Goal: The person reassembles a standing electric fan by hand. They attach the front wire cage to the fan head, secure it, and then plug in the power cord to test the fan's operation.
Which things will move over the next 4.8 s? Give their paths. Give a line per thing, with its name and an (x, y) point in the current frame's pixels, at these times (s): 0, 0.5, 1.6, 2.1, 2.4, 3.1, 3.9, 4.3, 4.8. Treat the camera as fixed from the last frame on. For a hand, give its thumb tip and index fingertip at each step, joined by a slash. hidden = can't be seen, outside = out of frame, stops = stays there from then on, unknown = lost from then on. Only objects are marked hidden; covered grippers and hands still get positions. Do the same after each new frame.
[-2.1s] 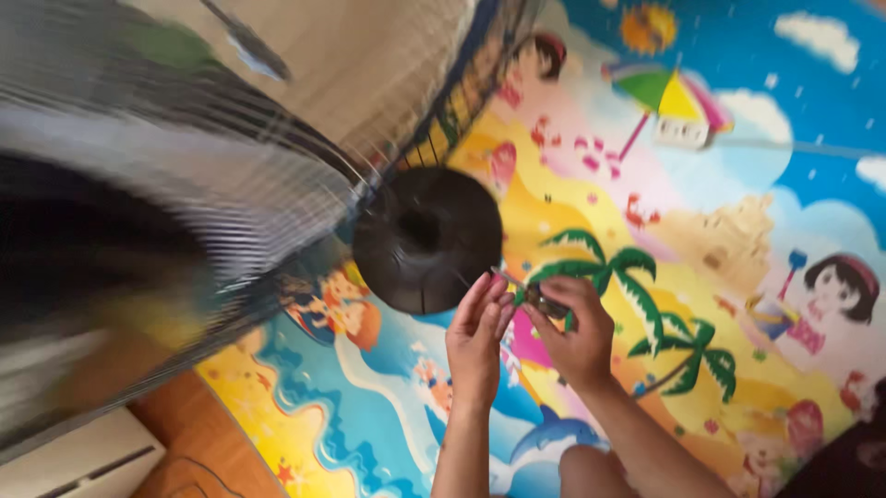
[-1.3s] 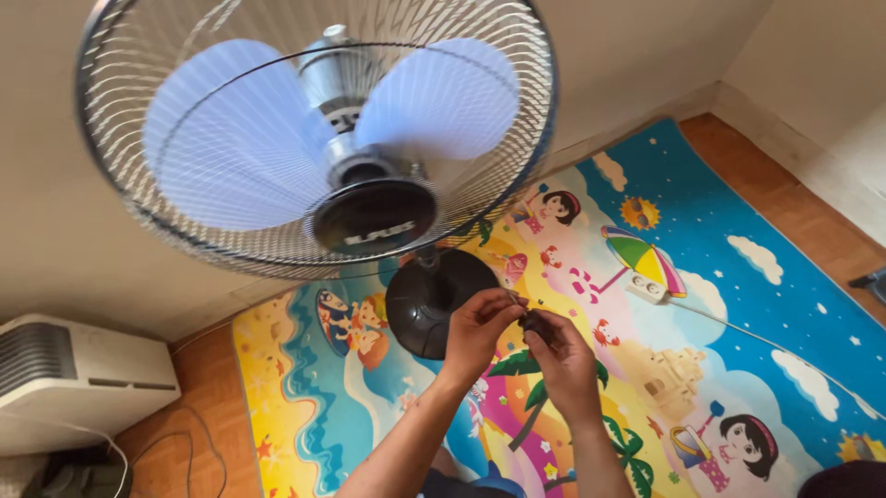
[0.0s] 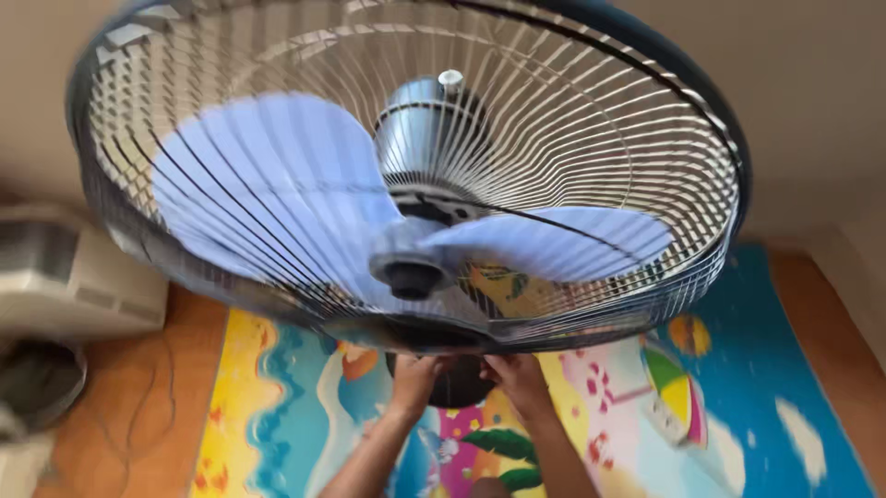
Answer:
blue and black screwdriver: (475, 357) (483, 335) (498, 327) (492, 326) (493, 324) (499, 319) stops
left hand: (443, 344)/(448, 343) (448, 332)/(450, 328) (400, 323)/(392, 299) (405, 323)/(399, 315) (404, 325)/(399, 322) (414, 325)/(405, 316) (418, 322)/(412, 314) stops
right hand: (491, 351)/(489, 343) (490, 344)/(476, 335) (492, 331)/(493, 317) (483, 330)/(482, 317) (482, 331)/(480, 314) (483, 328)/(492, 305) (515, 325)/(507, 312) stops

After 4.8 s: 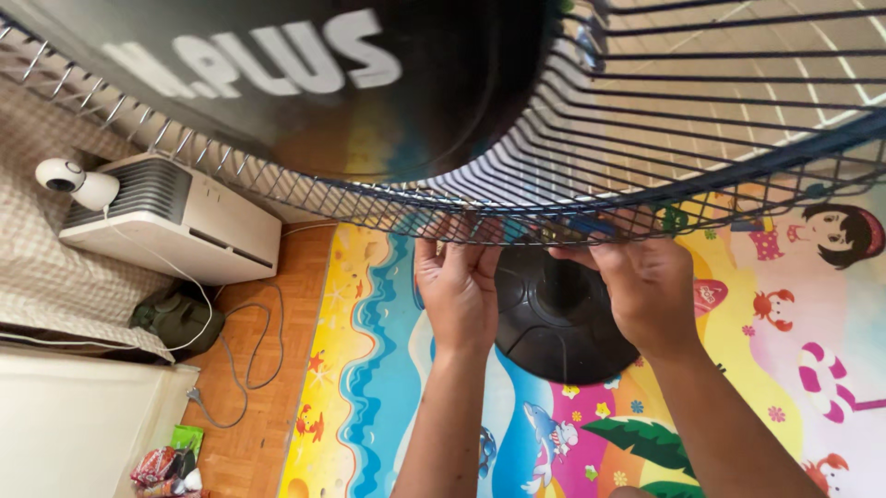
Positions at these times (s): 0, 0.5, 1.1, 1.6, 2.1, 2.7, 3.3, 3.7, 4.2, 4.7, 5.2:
left hand: (457, 227)/(448, 212) (453, 228)/(444, 222) (466, 229)/(445, 218) (468, 227)/(451, 220) (464, 230)/(449, 222) (462, 230)/(446, 224) (480, 228)/(441, 218) stops
right hand: (598, 234)/(584, 216) (584, 241)/(585, 217) (586, 226)/(597, 190) (600, 227)/(607, 196) (595, 236)/(600, 200) (586, 243)/(571, 221) (591, 218)/(579, 208) (574, 249)/(586, 204) (593, 228)/(587, 216) (585, 228)/(589, 205) (572, 239)/(590, 203)

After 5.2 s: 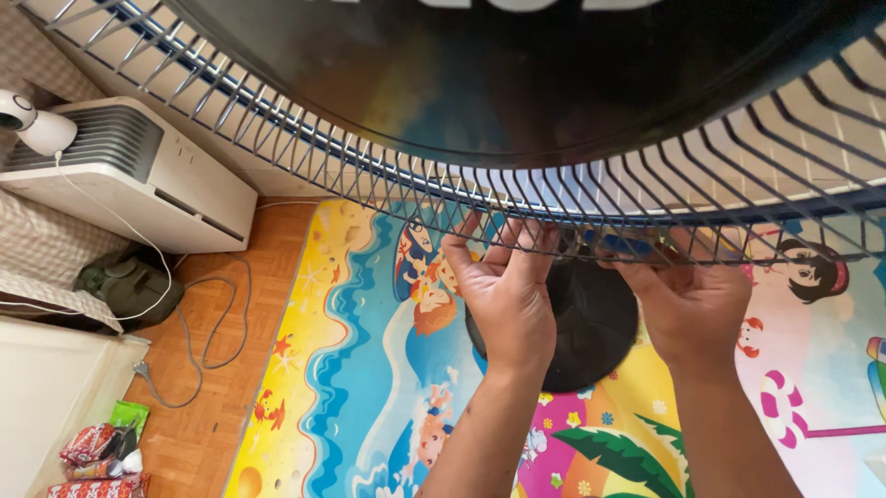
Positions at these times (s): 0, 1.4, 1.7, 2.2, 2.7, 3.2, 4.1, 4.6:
blue and black screwdriver: (620, 246) (613, 241) (613, 241) (622, 244) (642, 236) (653, 240) (653, 239) (637, 253)
left hand: (526, 229)/(480, 216) (543, 238)/(475, 215) (543, 234)/(477, 216) (553, 237)/(491, 217) (569, 237)/(516, 223) (583, 238)/(528, 221) (581, 228)/(526, 215) (572, 236)/(510, 214)
right hand: (623, 249)/(647, 214) (627, 242)/(635, 221) (623, 253)/(639, 222) (636, 248)/(636, 223) (646, 257)/(651, 229) (660, 255)/(665, 222) (690, 232)/(662, 233) (649, 270)/(645, 247)

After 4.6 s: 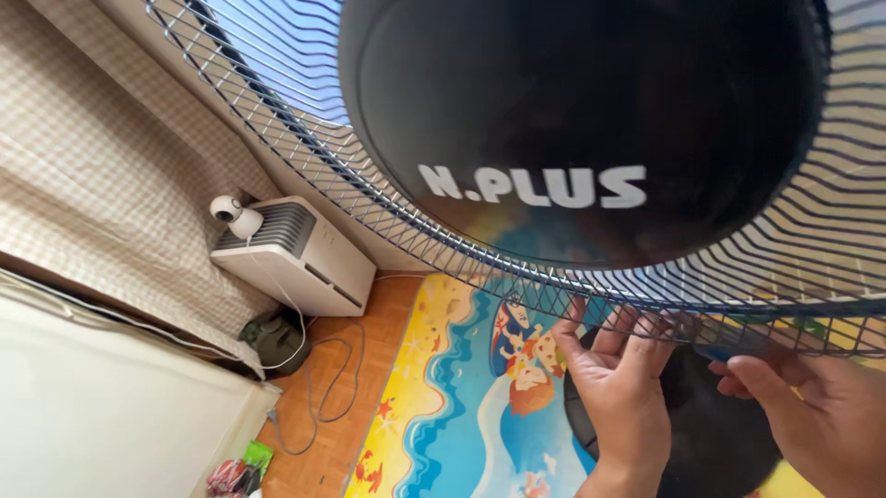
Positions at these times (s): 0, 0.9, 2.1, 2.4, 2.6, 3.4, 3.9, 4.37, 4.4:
blue and black screwdriver: (728, 349) (728, 356) (711, 336) (720, 341) (724, 343) (751, 344) (732, 338) stops
left hand: (649, 324)/(589, 298) (632, 328)/(584, 313) (653, 324)/(592, 307) (655, 329)/(596, 313) (656, 329)/(593, 315) (668, 336)/(620, 316) (651, 330)/(616, 312) (643, 327)/(605, 308) (644, 327)/(606, 307)
right hand: (743, 369)/(739, 343) (720, 375)/(727, 346) (715, 358)/(714, 325) (726, 362)/(723, 331) (728, 365)/(725, 336) (769, 354)/(762, 334) (760, 343)/(752, 344) (731, 361)/(723, 349) (732, 359)/(724, 348)

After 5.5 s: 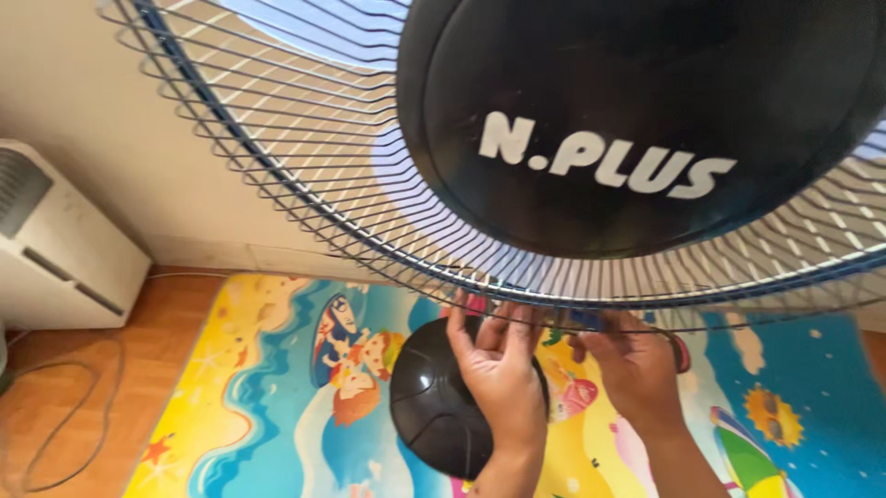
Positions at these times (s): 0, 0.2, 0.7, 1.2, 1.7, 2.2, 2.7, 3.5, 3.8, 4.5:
left hand: (517, 320)/(469, 296) (523, 315)/(486, 298) (529, 318)/(489, 303) (529, 321)/(485, 307) (532, 320)/(494, 308) (522, 324)/(492, 313) (525, 319)/(496, 306) stops
right hand: (583, 338)/(581, 320) (594, 327)/(586, 328) (589, 339)/(588, 327) (584, 350)/(586, 327) (602, 325)/(591, 326) (603, 339)/(591, 325) (595, 350)/(601, 320) (611, 325)/(594, 329) (592, 353)/(597, 326) (587, 358)/(600, 325)

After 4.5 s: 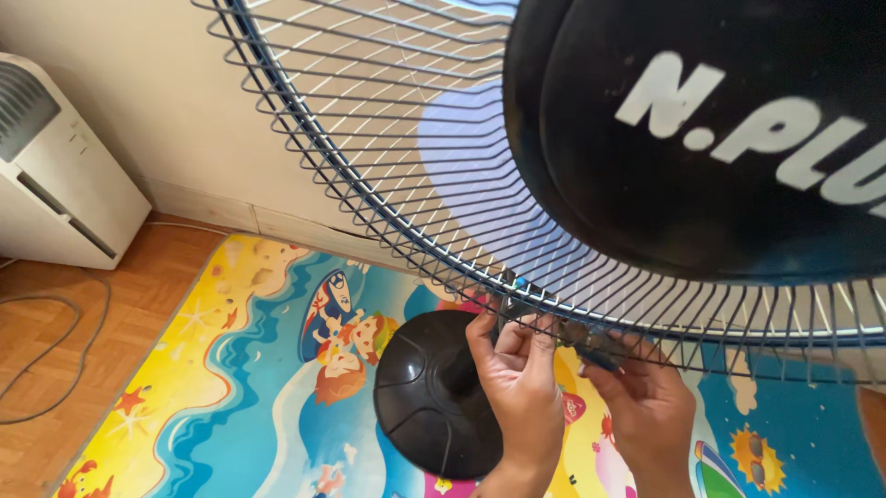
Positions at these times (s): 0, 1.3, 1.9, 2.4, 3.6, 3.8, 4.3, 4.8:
blue and black screwdriver: (597, 347) (594, 345) (592, 343) (743, 394) outside outside outside outside
left hand: (547, 326)/(507, 305) (545, 327)/(505, 302) (541, 327)/(509, 304) (364, 239)/(378, 207) outside outside outside outside
right hand: (595, 372)/(613, 341) (596, 358)/(587, 347) (615, 336)/(585, 351) (760, 382)/(754, 356) outside outside outside outside

